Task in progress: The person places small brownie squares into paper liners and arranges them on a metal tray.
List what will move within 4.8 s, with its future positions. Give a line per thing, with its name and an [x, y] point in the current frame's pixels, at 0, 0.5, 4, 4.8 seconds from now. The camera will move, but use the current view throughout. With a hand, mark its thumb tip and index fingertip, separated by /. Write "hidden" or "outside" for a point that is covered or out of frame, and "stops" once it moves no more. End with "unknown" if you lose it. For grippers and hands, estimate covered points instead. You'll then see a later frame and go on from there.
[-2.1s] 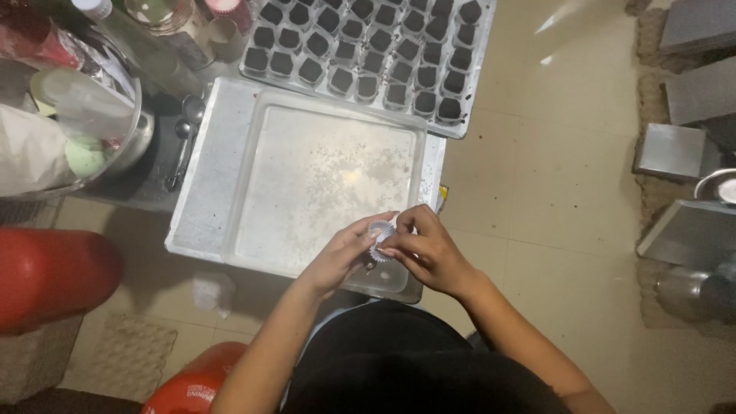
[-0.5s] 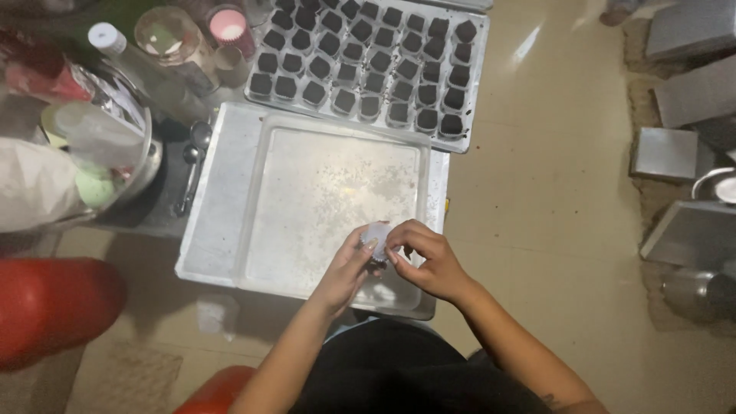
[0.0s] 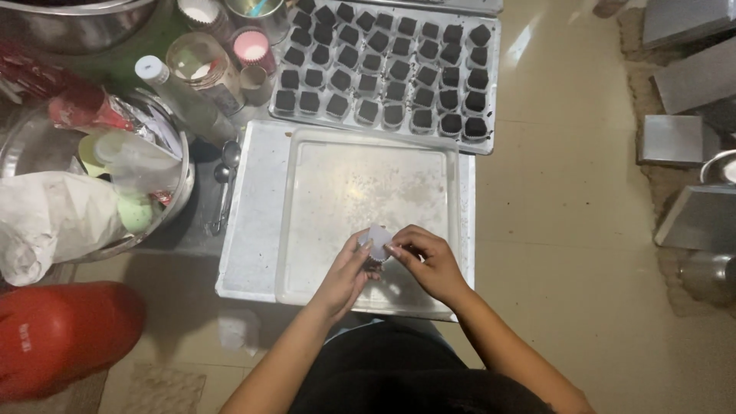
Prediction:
stack of white paper liners: [375, 245] [326, 254] hidden [286, 280]
white paper liner: [378, 239] [355, 195] [311, 124] [311, 124]
dark brownie square: hidden hidden outside [324, 121]
left hand: [367, 244]/[378, 230] [319, 245]/[334, 233] [317, 287]/[318, 279] [287, 263]/[298, 251]
right hand: [391, 251]/[390, 252] [361, 203]/[362, 199] [483, 3]/[483, 4] [336, 135]/[330, 115]

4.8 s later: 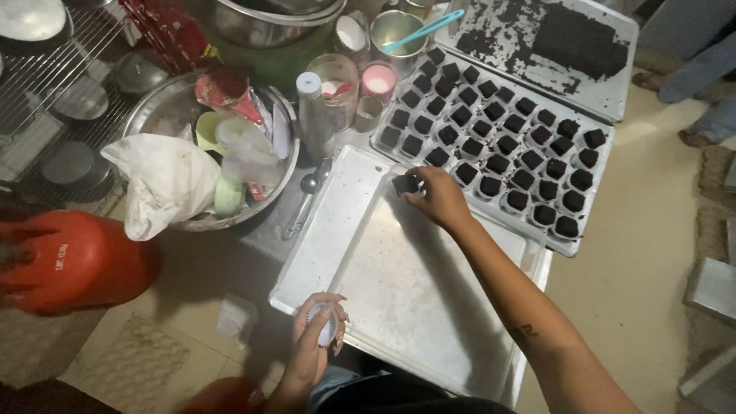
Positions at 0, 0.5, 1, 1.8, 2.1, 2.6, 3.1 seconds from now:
stack of white paper liners: [323, 324] [338, 292] [390, 250] [406, 267] [381, 270] [339, 289] [345, 289]
white paper liner: [403, 191] [399, 194] [387, 192] stops
dark brownie square: [405, 183] [398, 187] [388, 189] stops
white paper liner: hidden hidden hidden [403, 257] [420, 222] [408, 195] [406, 194]
left hand: [330, 308]/[342, 298] [326, 284]/[345, 264] [379, 243]/[387, 215] [395, 256]/[407, 232] [369, 257]/[382, 239] [329, 281]/[341, 258] [336, 280]/[351, 258]
right hand: [409, 197]/[409, 178] [406, 193]/[402, 182] [400, 281]/[400, 266] [425, 271]/[422, 272] [429, 226]/[431, 225] [417, 206]/[417, 208] [413, 210]/[413, 204]

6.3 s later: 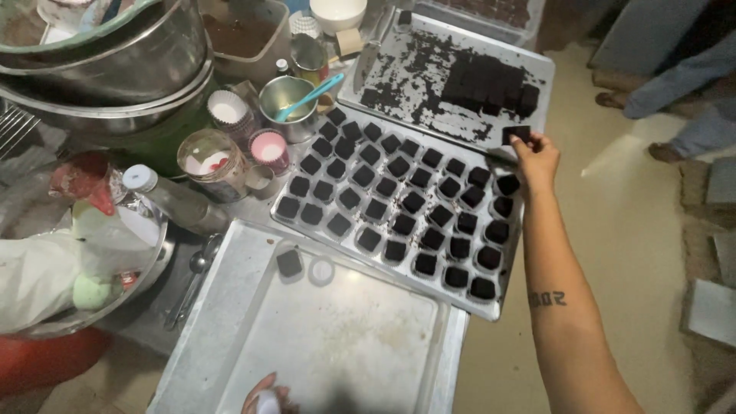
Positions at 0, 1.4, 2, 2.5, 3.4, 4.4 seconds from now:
stack of white paper liners: [268, 402] [241, 374] [250, 356] [274, 330] [289, 280] [292, 284]
white paper liner: [290, 267] [290, 267] [290, 267] [290, 267] [290, 267] [288, 245]
dark brownie square: [289, 263] [289, 263] [289, 263] [289, 263] [289, 263] [288, 243]
white paper liner: [321, 271] [321, 271] [319, 257] [305, 263] [316, 247] [326, 254]
dark brownie square: [516, 135] [331, 247] [325, 249] [307, 258] [316, 243] [329, 250]
left hand: [270, 389]/[270, 375] [233, 359]/[261, 338] [232, 341]/[270, 322] [256, 318]/[281, 292] [286, 271]/[282, 250] [294, 278]/[293, 256]
right hand: [515, 141]/[523, 136] [337, 259]/[340, 239] [327, 264]/[335, 240] [317, 310]/[319, 309] [324, 263]/[331, 237] [334, 269]/[346, 248]

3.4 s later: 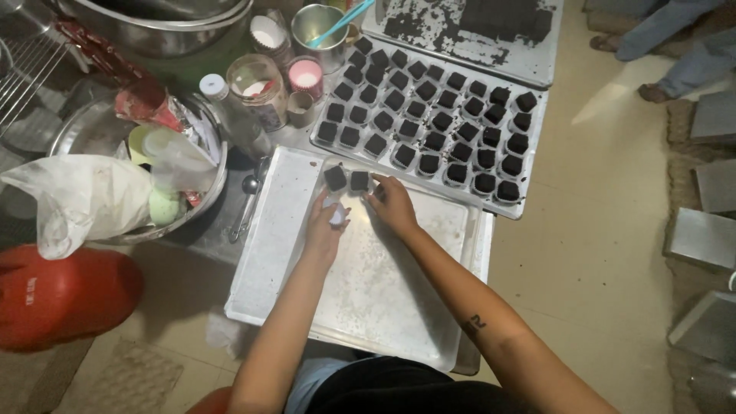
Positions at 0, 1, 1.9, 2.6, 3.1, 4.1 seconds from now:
stack of white paper liners: [336, 214] [340, 216] [338, 223] [384, 251] [377, 249] [379, 231]
dark brownie square: [359, 181] [373, 186] stops
white paper liner: hidden hidden hidden hidden [391, 241] [394, 193]
left hand: [335, 204]/[327, 187] [345, 209]/[338, 192] [325, 206]/[338, 197] [377, 239]/[389, 227] [367, 235]/[382, 226] [386, 225]/[384, 201]
right hand: [365, 199]/[370, 176] [375, 204]/[385, 186] [370, 207]/[392, 181] [386, 274]/[391, 274] [402, 249]/[401, 247] [400, 211]/[398, 209]

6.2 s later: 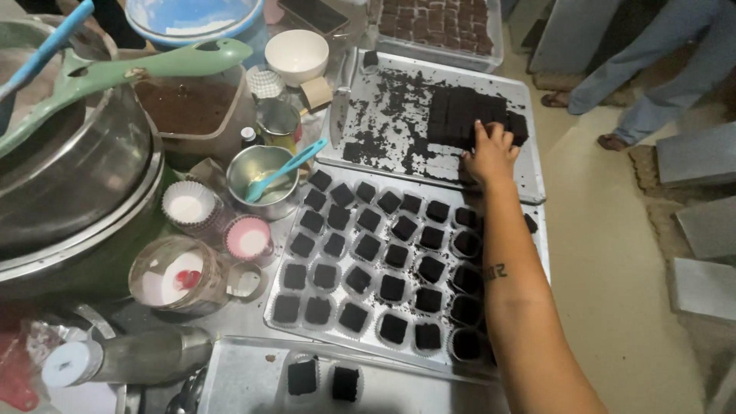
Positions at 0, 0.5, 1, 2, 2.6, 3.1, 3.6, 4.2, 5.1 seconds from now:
white paper liner: hidden hidden outside outside outside outside [378, 383] outside outside
dark brownie square: [488, 135] [481, 139] [517, 152] outside outside outside [380, 375] outside outside
right hand: [465, 157]/[478, 127] [476, 152]/[487, 130] [503, 158]/[521, 148] outside outside outside/[396, 389] [384, 387]/[385, 350] outside outside

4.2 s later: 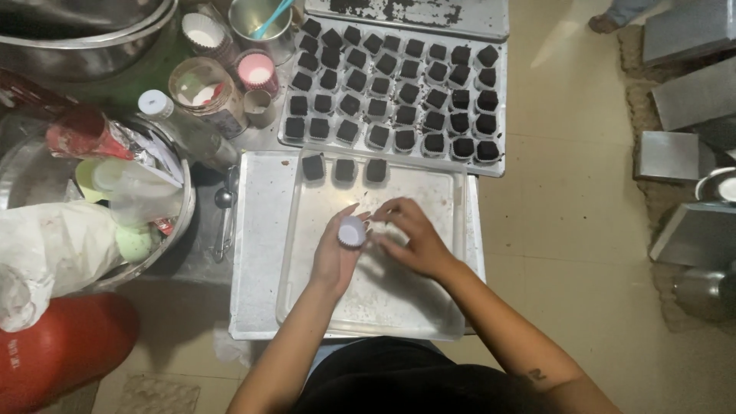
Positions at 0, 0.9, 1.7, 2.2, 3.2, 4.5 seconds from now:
stack of white paper liners: [352, 232] [370, 226] [370, 233] [371, 244] [361, 239] [355, 239]
white paper liner: hidden [371, 221] [382, 222] [387, 213] [377, 215] [367, 215]
left hand: [337, 215]/[356, 205] [354, 211]/[373, 202] [359, 214]/[370, 207] [370, 218]/[373, 214] [369, 217]/[368, 218] [363, 220]/[359, 219]
right hand: [375, 234]/[374, 218] [379, 238]/[378, 238] [396, 223]/[394, 222] [400, 229]/[396, 225] [389, 231]/[386, 219] [430, 189]/[432, 164]

